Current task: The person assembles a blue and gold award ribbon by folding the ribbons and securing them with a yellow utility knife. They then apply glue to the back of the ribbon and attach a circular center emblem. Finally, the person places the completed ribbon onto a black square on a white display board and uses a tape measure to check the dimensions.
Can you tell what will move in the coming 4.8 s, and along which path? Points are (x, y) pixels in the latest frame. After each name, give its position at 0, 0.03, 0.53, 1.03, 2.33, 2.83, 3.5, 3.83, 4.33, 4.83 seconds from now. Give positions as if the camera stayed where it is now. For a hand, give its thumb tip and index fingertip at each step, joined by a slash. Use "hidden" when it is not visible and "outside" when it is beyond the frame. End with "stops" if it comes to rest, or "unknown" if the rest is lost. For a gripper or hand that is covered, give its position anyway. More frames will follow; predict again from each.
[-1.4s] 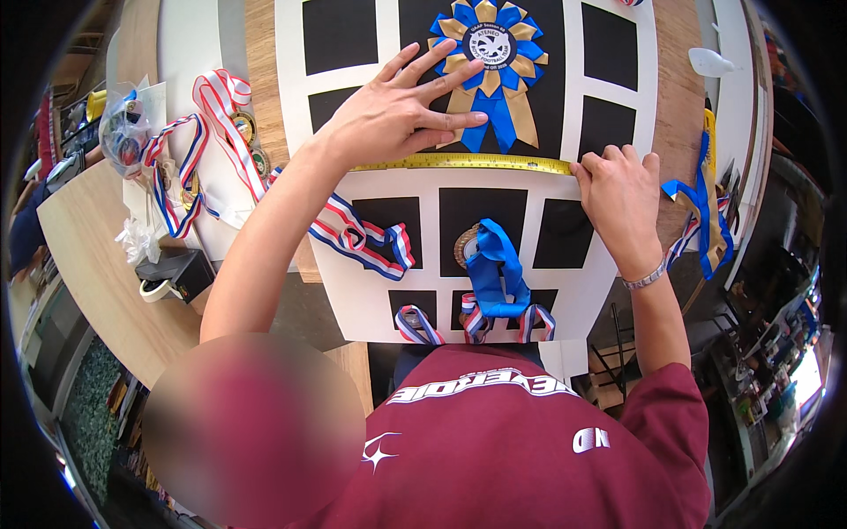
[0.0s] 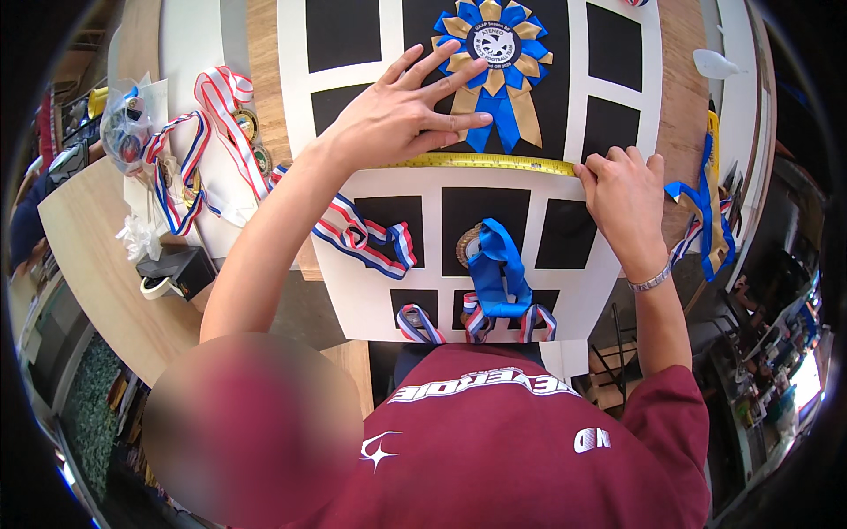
yellow and black tape measure: (592, 172) (591, 172) (592, 171) (588, 220) (315, 149) (316, 151) (319, 150) (320, 150) (321, 150) (326, 162)
left hand: (460, 139)/(489, 125) (460, 139)/(489, 125) (461, 138)/(491, 123) (294, 391)/(226, 351) (354, 130)/(296, 127) (353, 136)/(294, 133) (355, 134)/(296, 132) (354, 134)/(297, 133) (360, 136)/(298, 135) (369, 144)/(298, 143)
right hand: (581, 165)/(594, 168) (581, 166)/(594, 168) (582, 165)/(593, 170) (550, 231)/(566, 164) (646, 155)/(649, 152) (633, 168)/(646, 156) (554, 135)/(543, 107) (508, 107)/(484, 64) (505, 115)/(479, 62) (508, 119)/(478, 49)

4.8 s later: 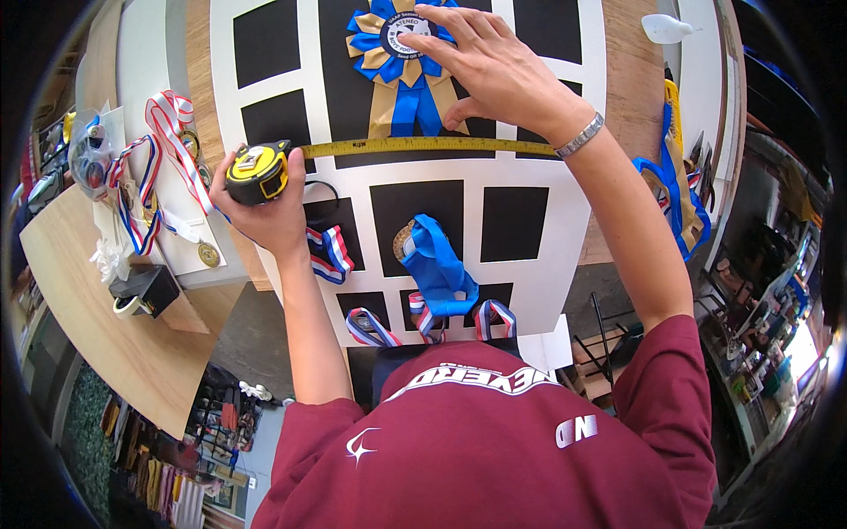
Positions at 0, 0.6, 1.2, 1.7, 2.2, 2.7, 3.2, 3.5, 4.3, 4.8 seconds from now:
yellow and black tape measure: (258, 173) (209, 219) stops
white display board with black squares: (412, 138) (412, 138) (412, 138) (412, 138) (422, 183) (408, 184) (378, 203) (376, 216) stops
left hand: (299, 152)/(234, 157) (241, 209)/(190, 196) (422, 164)/(417, 106) (426, 191)/(404, 135) (356, 301)/(336, 278) (303, 274)/(306, 265) (317, 273)/(316, 265) (297, 280)/(302, 275) (310, 292)/(315, 288) (318, 297)/(321, 297)
right hand: (444, 111)/(401, 43) (509, 154)/(506, 119) (439, 183)/(439, 135) (443, 179)/(443, 136) (545, 259)/(547, 240) (554, 271)/(557, 268) (567, 234)/(564, 231) (515, 284)/(507, 289) (458, 316)/(462, 309) (476, 341)/(477, 334)

